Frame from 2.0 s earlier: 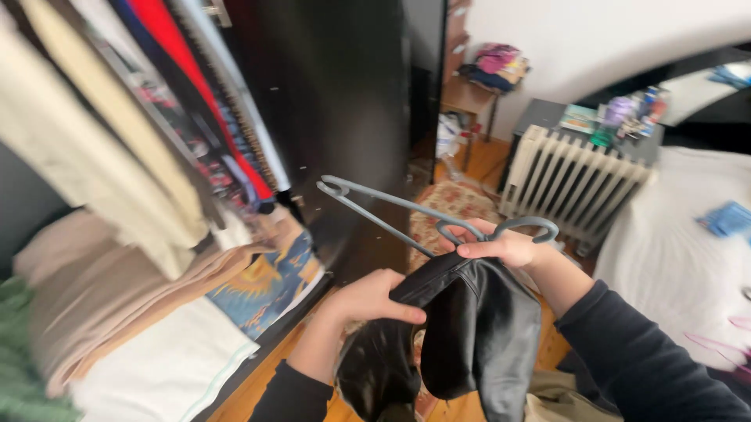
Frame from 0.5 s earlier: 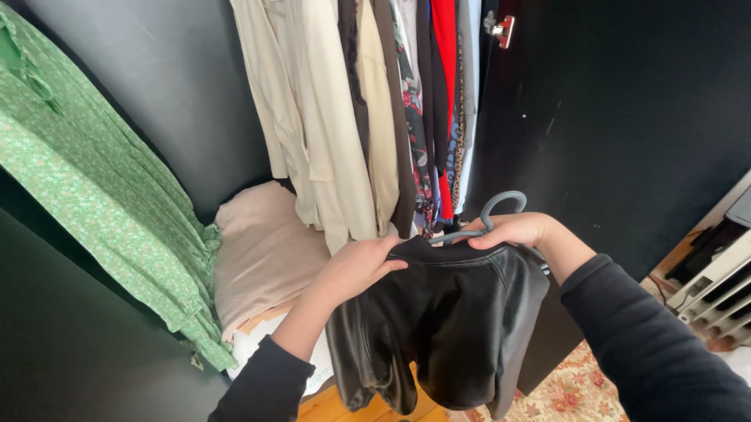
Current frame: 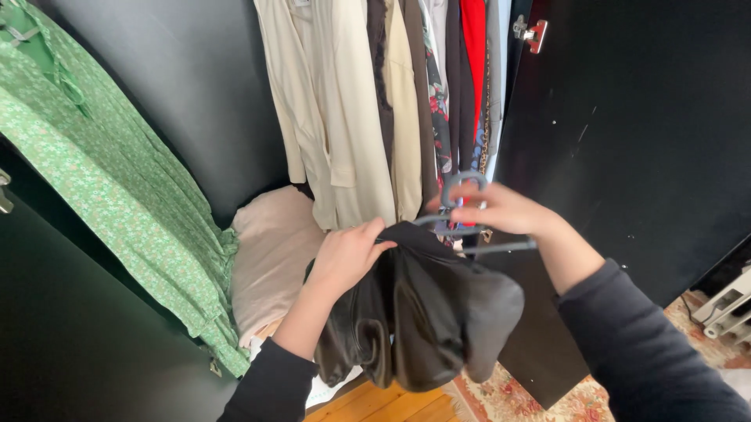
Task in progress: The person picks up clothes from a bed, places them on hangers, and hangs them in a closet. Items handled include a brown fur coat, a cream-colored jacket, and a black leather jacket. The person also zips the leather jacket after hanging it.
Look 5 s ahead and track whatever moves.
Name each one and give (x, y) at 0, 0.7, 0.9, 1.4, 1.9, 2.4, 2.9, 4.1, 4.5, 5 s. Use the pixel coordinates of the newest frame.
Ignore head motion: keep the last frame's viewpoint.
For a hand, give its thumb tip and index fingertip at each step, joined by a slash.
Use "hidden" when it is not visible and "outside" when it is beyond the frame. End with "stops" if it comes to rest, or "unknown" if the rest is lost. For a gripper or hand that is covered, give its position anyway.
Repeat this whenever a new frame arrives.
black leather jacket: (417, 311) (358, 305) (357, 305) (402, 282) (411, 290) (445, 315) (566, 342) (389, 241) (327, 127) (319, 104)
gray plastic hanger: (452, 225) (402, 161) (388, 154) (406, 185) (396, 170) (455, 197) (527, 229) (379, 115) outside outside
left hand: (394, 247)/(376, 238) (349, 196)/(331, 191) (335, 190)/(318, 188) (341, 228)/(317, 216) (363, 227)/(345, 227) (483, 264)/(465, 255) (511, 226)/(502, 202) (277, 148)/(252, 132) (253, 121)/(235, 114) (295, 133)/(296, 131)
right hand: (448, 219)/(434, 207) (388, 249)/(373, 249) (387, 283)/(376, 278) (476, 178)/(482, 178) (435, 168)/(440, 164) (449, 245)/(474, 234) (590, 244)/(575, 232) (419, 118)/(429, 126) outside/(330, 9) outside

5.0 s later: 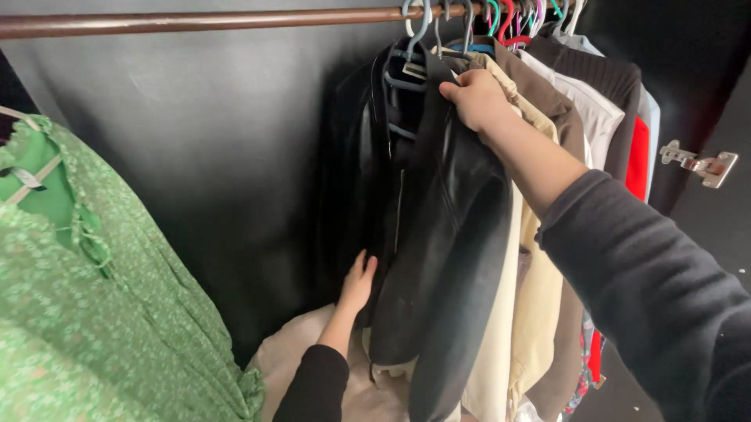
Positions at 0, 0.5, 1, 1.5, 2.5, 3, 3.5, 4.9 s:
black leather jacket: (417, 229) (413, 209) (419, 206) (424, 216) (427, 219) (430, 231) (435, 232) (422, 225)
gray plastic hanger: (407, 80) (408, 68) (410, 125) stops
left hand: (372, 256)/(364, 248) (394, 267)/(390, 262) (394, 330)/(394, 328) (392, 336)/(370, 342) (425, 340)/(426, 324) (420, 370)/(407, 356) (416, 379)/(403, 368) (375, 329)/(374, 333)
right hand: (442, 85)/(457, 97) (445, 71)/(464, 85) (385, 258)/(379, 249) (435, 354)/(444, 344) (432, 338)/(398, 359) (425, 351)/(415, 344) (419, 357)/(422, 349) (409, 350)/(410, 351)

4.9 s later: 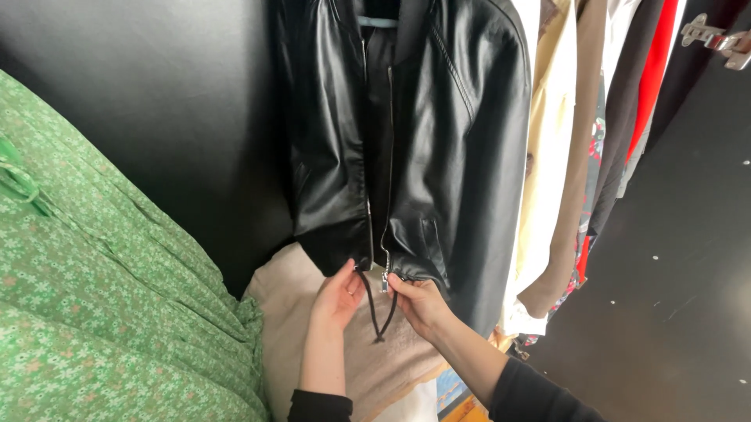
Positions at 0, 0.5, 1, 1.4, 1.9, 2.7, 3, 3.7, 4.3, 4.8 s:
black leather jacket: (399, 147) (404, 146) (404, 147) (404, 148) (406, 157) (398, 162) (393, 154) (392, 170) (392, 146) (381, 131)
left hand: (354, 259)/(353, 263) (399, 268)/(390, 266) (404, 269)/(392, 271) (409, 271)/(399, 273) (386, 285)/(388, 283) (384, 292)/(386, 300) (376, 304)/(373, 299) (371, 295)/(367, 298) (393, 236)/(373, 221) (410, 283)/(400, 264)
right hand: (390, 276)/(392, 277) (402, 273)/(405, 274) (404, 268)/(407, 273) (405, 269)/(408, 268) (392, 301)/(395, 293) (384, 293)/(390, 314) (369, 281)/(368, 292) (345, 60)/(330, 80) (474, 205)/(492, 206) (501, 351)/(525, 369)

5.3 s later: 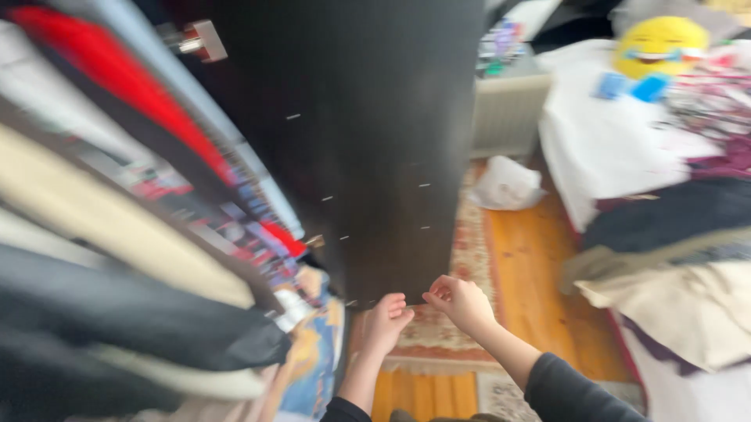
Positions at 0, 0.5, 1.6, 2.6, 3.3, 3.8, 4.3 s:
black fabric garment: (722, 199) (722, 199) (722, 199) outside outside outside outside
left hand: (412, 311)/(403, 297) (647, 285)/(639, 265) outside outside outside outside (727, 144)/(738, 144)
right hand: (423, 296)/(432, 299) outside outside outside outside outside outside

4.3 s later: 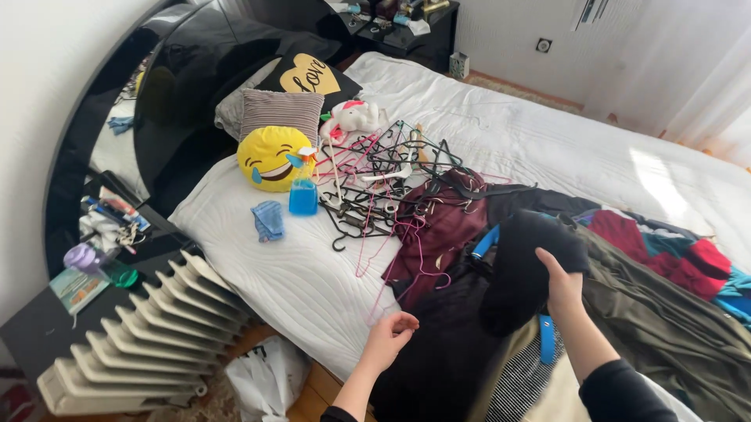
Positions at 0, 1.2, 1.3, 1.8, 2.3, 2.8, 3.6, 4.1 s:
black fabric garment: (528, 270) (476, 295) (476, 295) (476, 295) (481, 298) (499, 340) (535, 291) (530, 311)
pink wire hanger: (401, 275) (395, 276) (392, 278) (558, 296) (654, 369) (656, 361) (604, 329) (626, 254)
left hand: (410, 331)/(418, 324) (387, 318)/(383, 330) (382, 321)/(375, 332) (483, 320)/(481, 320) (514, 364)/(541, 370) (523, 332)/(526, 297) (581, 251)/(567, 241) (514, 252)/(532, 237)
right hand: (537, 251)/(551, 237) (472, 314)/(477, 309) (456, 313)/(457, 312) (578, 295)/(576, 285) (679, 377)/(666, 364) (660, 376)/(658, 364) (600, 303)/(614, 293) (617, 269)/(615, 263)

